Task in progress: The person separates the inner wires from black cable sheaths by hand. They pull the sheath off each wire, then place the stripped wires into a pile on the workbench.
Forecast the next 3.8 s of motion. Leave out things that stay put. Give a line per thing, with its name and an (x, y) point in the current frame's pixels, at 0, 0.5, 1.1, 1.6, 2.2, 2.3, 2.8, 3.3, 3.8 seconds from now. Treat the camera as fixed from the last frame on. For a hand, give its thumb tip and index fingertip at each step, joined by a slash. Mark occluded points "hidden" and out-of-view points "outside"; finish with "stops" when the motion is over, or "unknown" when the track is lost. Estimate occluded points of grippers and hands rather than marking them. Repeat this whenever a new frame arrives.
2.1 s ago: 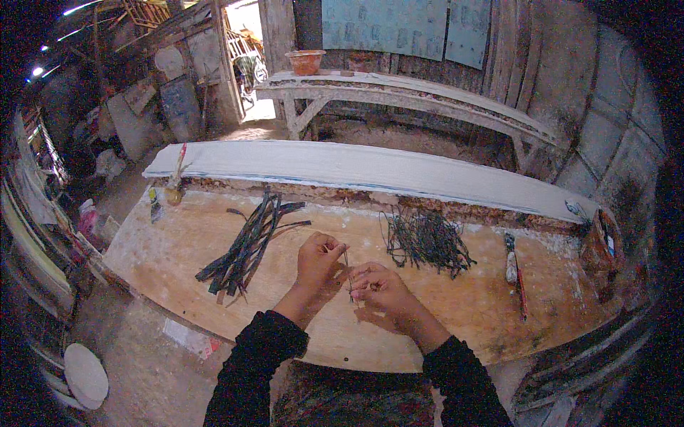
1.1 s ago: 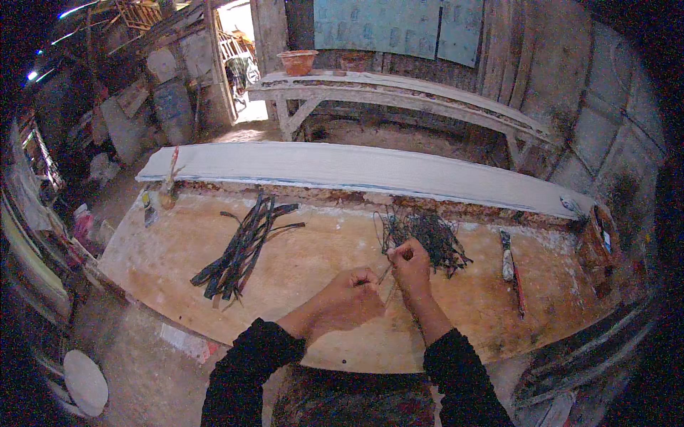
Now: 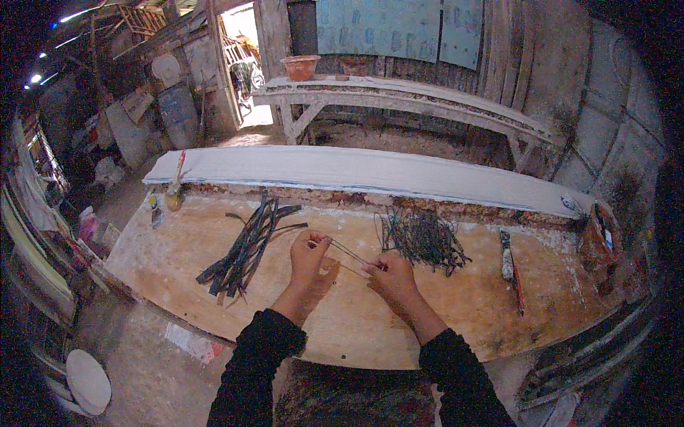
thin black strand: (349, 253) (360, 249) (340, 259) (396, 251) (425, 236) hidden hidden hidden hidden
flat black sheath strip: hidden hidden hidden (257, 228) (260, 205) (272, 204) (359, 259) (358, 262) (361, 267)
left hand: (332, 240)/(327, 242) (341, 249)/(337, 250) (323, 234)/(323, 236) (284, 226)/(273, 215) (263, 218)/(257, 210) (278, 215)/(271, 205) (362, 259)/(358, 252) (357, 255)/(356, 259) (358, 256)/(356, 262)
right hand: (367, 268)/(370, 271) (387, 250)/(389, 254) (353, 275)/(358, 278) (396, 248)/(402, 250) (424, 238)/(429, 236) (414, 239)/(419, 237) (364, 269)/(365, 263) (361, 273)/(363, 267) (359, 277)/(366, 273)

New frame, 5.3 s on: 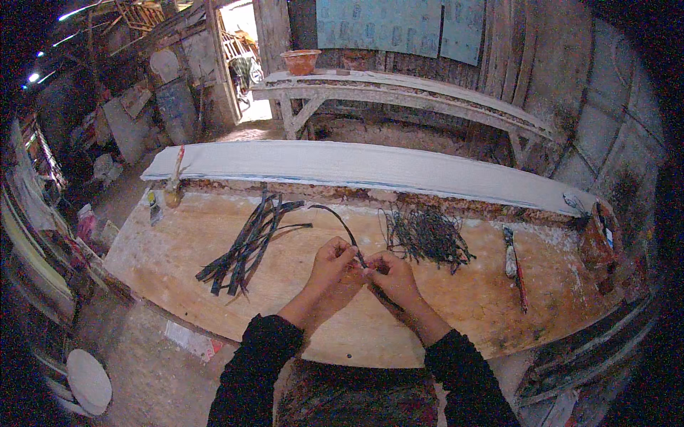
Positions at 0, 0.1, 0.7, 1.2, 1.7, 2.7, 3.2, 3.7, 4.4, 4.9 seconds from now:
flat black sheath strip: (360, 257) (361, 258) (365, 259) (360, 259) (363, 256) (363, 255) (366, 255) (368, 253) (353, 269) (362, 284)
left hand: (354, 249)/(350, 252) (354, 249)/(350, 253) (367, 256)/(361, 245) (371, 261)/(370, 258) (365, 259)/(367, 252) (369, 266)/(368, 258) (372, 264)/(366, 255) (367, 259)/(364, 253) (345, 244)/(339, 245) (368, 265)/(363, 259)
right hand: (366, 274)/(366, 266) (367, 273)/(367, 267) (369, 267)/(369, 268) (368, 266)/(368, 271) (370, 264)/(372, 268) (373, 260)/(374, 261) (369, 268)/(371, 262) (374, 263)/(376, 258) (362, 283)/(362, 280) (370, 259)/(370, 260)

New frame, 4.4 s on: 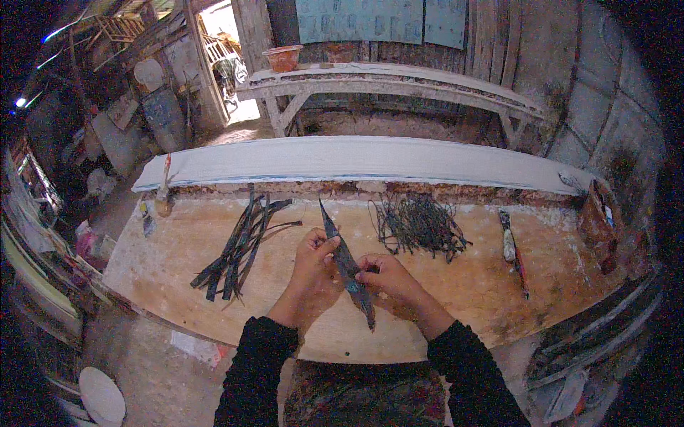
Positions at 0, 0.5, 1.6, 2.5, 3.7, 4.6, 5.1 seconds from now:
flat black sheath strip: (346, 265) (356, 280) (358, 281) (362, 289) (359, 294) (348, 253) (351, 237)
left hand: (337, 240)/(330, 242) (362, 260)/(356, 254) (357, 257)/(351, 260) (359, 257)/(353, 259) (347, 245)/(345, 254) (345, 242)/(340, 246) (354, 254)/(351, 254)
right hand: (356, 279)/(356, 276) (363, 254)/(364, 254) (366, 256)/(374, 252) (365, 256)/(373, 256) (353, 270)/(362, 268) (354, 271)/(358, 267) (359, 259)/(363, 263)

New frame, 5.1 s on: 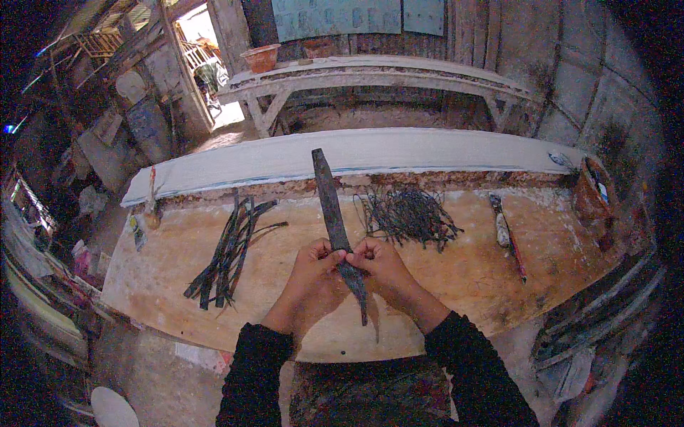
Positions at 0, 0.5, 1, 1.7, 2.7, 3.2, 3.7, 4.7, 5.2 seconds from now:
flat black sheath strip: (338, 235) (331, 236) (334, 228) (322, 225) (306, 226) (319, 229) (340, 234) (347, 238) (348, 239)
left hand: (342, 252)/(339, 253) (336, 246)/(332, 246) (341, 252)/(338, 247) (339, 249)/(337, 242) (327, 242)/(324, 240) (332, 242)/(328, 238) (349, 257)/(345, 246) (347, 259)/(349, 255) (348, 260)/(350, 256)
right hand: (348, 257)/(353, 261) (345, 272)/(347, 264) (342, 276)/(344, 258) (347, 266)/(349, 260) (336, 283)/(336, 264) (338, 277)/(340, 262) (349, 256)/(352, 257) (354, 258)/(356, 258) (352, 260)/(359, 260)

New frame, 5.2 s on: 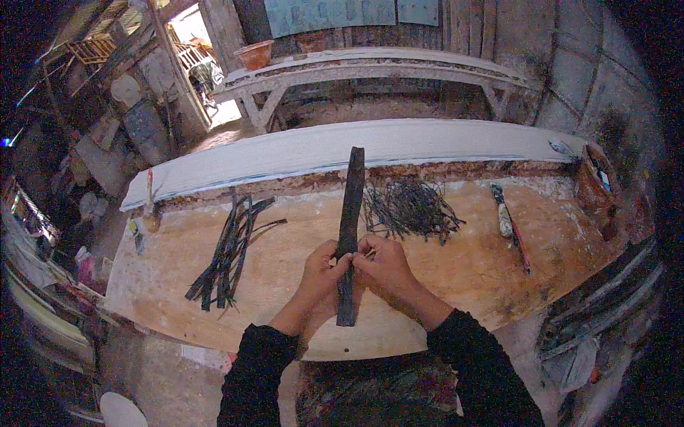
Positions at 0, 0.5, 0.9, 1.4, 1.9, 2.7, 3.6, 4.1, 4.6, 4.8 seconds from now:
flat black sheath strip: (348, 236) (342, 245) (213, 213) (295, 222) (346, 240) (351, 237) (354, 244) (304, 238) (183, 250) (224, 230)
left hand: (349, 257)/(351, 253) (341, 253)/(345, 245) (187, 232)/(201, 215) (291, 221)/(292, 219) (354, 249)/(350, 236) (348, 248)/(349, 248) (350, 252)/(355, 248) (286, 231)/(295, 225) (182, 238)/(187, 229) (217, 227)/(224, 223)
right hand: (353, 257)/(360, 257) (354, 256)/(357, 256) (359, 260)/(366, 259) (365, 252)/(363, 247) (353, 243)/(351, 249) (354, 247)/(358, 250) (358, 252)/(363, 253) (360, 256)/(363, 256) stops

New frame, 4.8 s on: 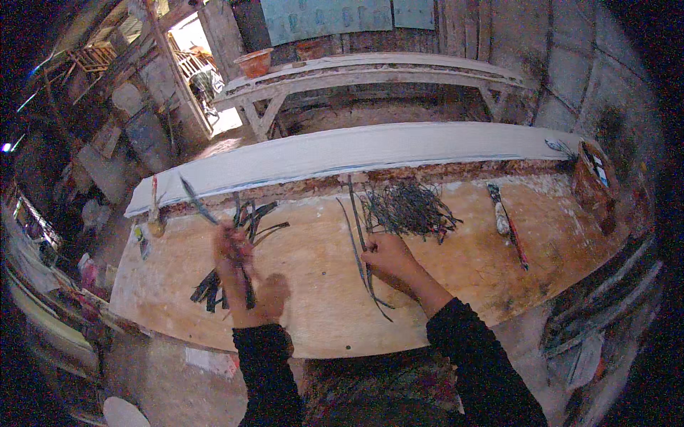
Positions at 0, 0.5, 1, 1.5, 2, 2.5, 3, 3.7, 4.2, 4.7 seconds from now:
flat black sheath strip: (228, 235) (346, 250) (350, 248) (351, 249) (316, 237) (216, 241) (331, 250) stops
narrow black sheath strip: hidden hidden hidden hidden (358, 247) (373, 233) (374, 231) (350, 247) stops
left hand: (221, 232)/(227, 228) (350, 252)/(345, 242) (347, 250)/(347, 246) (347, 252)/(351, 251) (314, 240)/(319, 236) (203, 235)/(207, 232) (330, 242)/(326, 242) (328, 254)/(333, 240) (313, 240)/(314, 234) (266, 228)/(269, 220)
right hand: (362, 257)/(370, 252) (354, 244)/(355, 249) (353, 250)/(356, 254) (351, 253)/(358, 255) (355, 253)/(365, 253) (371, 241)/(377, 241) (372, 232)/(368, 232) (355, 249)/(350, 250) (355, 250)/(354, 253) (369, 262)/(367, 254)

